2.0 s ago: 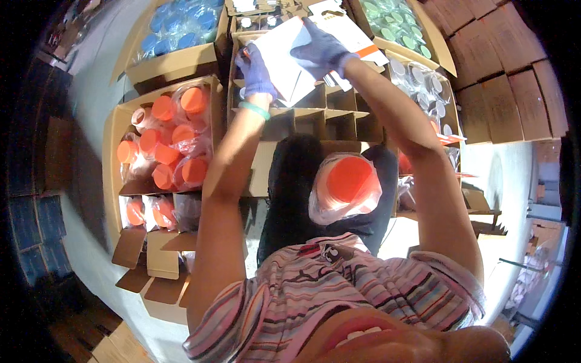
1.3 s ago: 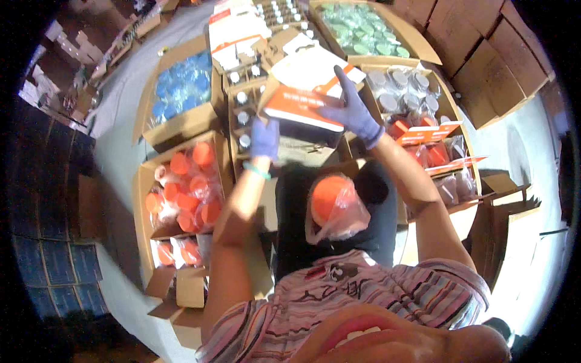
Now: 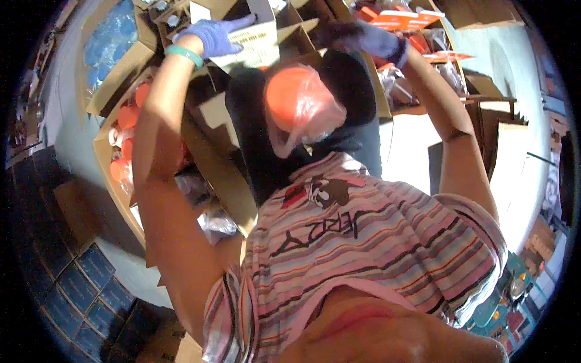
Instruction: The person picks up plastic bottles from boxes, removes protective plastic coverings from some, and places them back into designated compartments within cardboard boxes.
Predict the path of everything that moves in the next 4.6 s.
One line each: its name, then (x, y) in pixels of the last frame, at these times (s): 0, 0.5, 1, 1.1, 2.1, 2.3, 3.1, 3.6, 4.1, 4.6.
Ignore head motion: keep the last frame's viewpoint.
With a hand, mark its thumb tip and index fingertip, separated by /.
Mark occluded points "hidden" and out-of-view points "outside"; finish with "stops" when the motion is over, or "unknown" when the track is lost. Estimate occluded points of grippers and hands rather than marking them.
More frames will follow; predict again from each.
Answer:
white and orange product box: (241, 34) (228, 31) (234, 65) (227, 80) (265, 92) (249, 106) (121, 264) (132, 256) (144, 264) (136, 265)
bagged pink thermos with orange cap: (301, 104) (319, 83) outside outside (276, 46) (268, 59) (136, 230) (118, 275) (131, 286) (120, 290)
left hand: (239, 48)/(255, 19) (242, 53)/(261, 25) (300, 52)/(300, 40) (297, 70)/(294, 71) (271, 79)/(282, 67) (250, 62)/(255, 58) (96, 274)/(88, 273) (133, 266)/(122, 270) (141, 274)/(129, 278) (131, 280)/(125, 286)
right hand: (335, 45)/(320, 36) (353, 102)/(349, 85) outside outside (311, 66)/(291, 44) (312, 70)/(290, 45) (178, 86)/(161, 78) (130, 189)/(130, 185) (132, 190)/(134, 186) (117, 142)/(122, 139)

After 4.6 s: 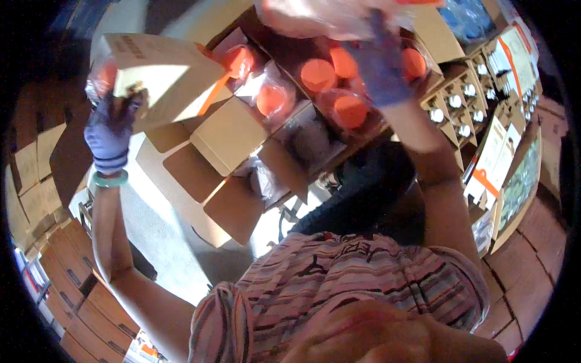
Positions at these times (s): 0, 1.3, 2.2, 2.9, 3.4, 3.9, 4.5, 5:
white and orange product box: (159, 82) (255, 18) (280, 34) stops
bagged pink thermos with orange cap: (103, 80) (267, 13) (287, 39) stops
pink thermos with orange cap: (331, 16) (481, 200) (442, 209) (423, 233) (436, 185) (408, 226) (417, 228) (406, 250)
clear plastic bag: (322, 18) (478, 199) (435, 242) (442, 270) (418, 219) hidden hidden hidden
orange thermos base ring: hidden (457, 175) hidden hidden (468, 240) (432, 292) (432, 295) (434, 345)
left hand: (135, 99)/(118, 90) (283, 20)/(278, 14) (450, 202)/(460, 216) (419, 256)/(458, 235) (408, 201)/(419, 164) (395, 241)/(412, 203) (422, 233)/(445, 224) (417, 248)/(436, 233)
right hand: (384, 48)/(374, 41) (473, 248)/(471, 232) (434, 259)/(445, 246) (408, 276)/(421, 273) (392, 231)/(391, 225) (422, 281)/(446, 260) (423, 276)/(451, 274) (423, 330)/(437, 327)

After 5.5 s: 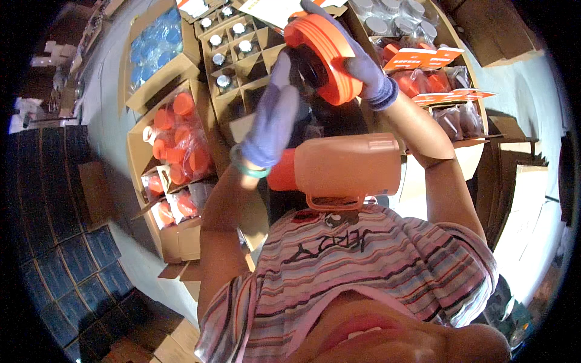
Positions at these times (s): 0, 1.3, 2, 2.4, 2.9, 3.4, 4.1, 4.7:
pink thermos with orange cap: (338, 167) (338, 167) (338, 167) (338, 167) (310, 174) (323, 174) stops
orange thermos base ring: (322, 59) (299, 112) (299, 107) (319, 122) stops
silver glass thermos liner: (223, 83) (226, 81) (209, 78) (278, 103) (428, 136) hidden hidden hidden
left hand: (294, 101)/(288, 70) (238, 84)/(225, 78) (172, 113)/(178, 120) (225, 142)/(221, 131) (261, 214)/(254, 175) (279, 209)/(270, 174) (276, 200)/(269, 171) (268, 196)/(260, 176)
right hand: (331, 60)/(308, 9) (312, 135)/(290, 105) (309, 98)/(304, 64) (320, 100)/(320, 50) (454, 150)/(456, 130) (379, 179)/(377, 145) (375, 175)/(371, 161) (369, 177)/(364, 165)

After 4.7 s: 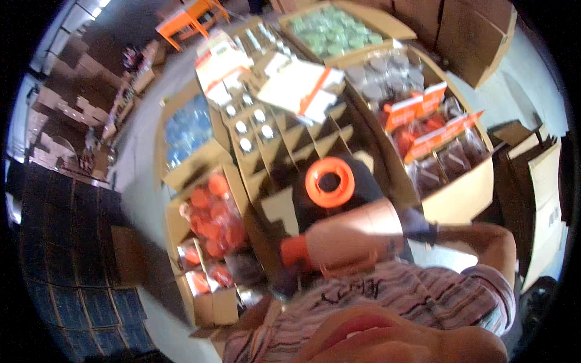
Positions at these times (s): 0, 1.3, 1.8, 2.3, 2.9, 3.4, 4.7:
pink thermos with orange cap: (345, 238) (308, 217) (308, 219) (311, 215) (319, 209) (314, 214) (327, 212)
orange thermos base ring: (330, 182) (318, 194) (328, 194) (348, 184) (351, 179) (357, 182) (366, 186)
left hand: (300, 264)/(291, 246) (288, 252)/(279, 245) (262, 252)/(260, 244) (241, 242)/(249, 231) (256, 237)/(256, 227) (248, 241)/(249, 232) (269, 245)/(261, 237)
right hand: (387, 230)/(383, 220) (351, 219)/(296, 162) (359, 225)/(308, 168) (336, 168)/(325, 139) (352, 160)/(339, 129) (393, 123)/(358, 108) (359, 156)/(343, 133)

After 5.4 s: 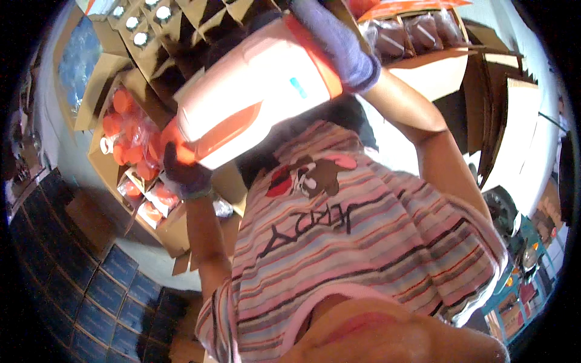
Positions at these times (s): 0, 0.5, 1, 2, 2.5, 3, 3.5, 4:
pink thermos with orange cap: (254, 94) (257, 107) (243, 85) (196, 110) (191, 100) (166, 98) (166, 114) (221, 94)
clear plastic bag: hidden hidden hidden hidden (280, 117) (276, 88) (255, 89) (294, 103)
orange thermos base ring: (316, 56) (318, 81) (336, 53) (222, 84) (269, 47) (195, 34) (181, 53) (286, 48)
left hand: (179, 156)/(172, 145) (180, 159)/(169, 136) (140, 144)/(151, 122) (167, 137)/(145, 122) (112, 185)/(104, 169) (141, 171)/(134, 152) (131, 193)/(127, 166) (148, 170)/(147, 148)
right hand: (298, 6)/outside (323, 127)/(296, 21) (331, 97)/outside (220, 23)/(198, 10) (261, 53)/(265, 59) (282, 83)/(270, 74) (265, 106)/(269, 74) (297, 64)/(293, 66)

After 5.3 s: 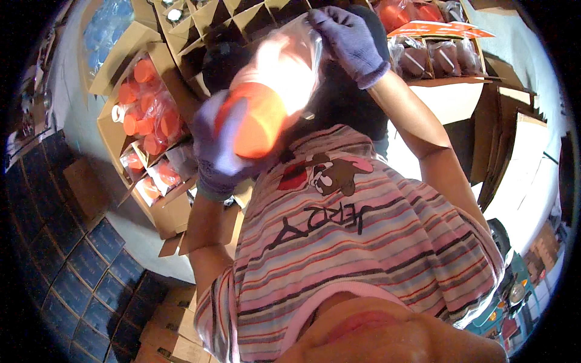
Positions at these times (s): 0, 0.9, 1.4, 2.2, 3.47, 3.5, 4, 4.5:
pink thermos with orange cap: (271, 95) (299, 91) stops
clear plastic bag: (290, 68) (293, 83) stops
left hand: (269, 143)/(242, 96) (204, 87)/(194, 72) (158, 6)/outside outside outside outside outside outside
right hand: (308, 18)/(302, 28) outside unknown

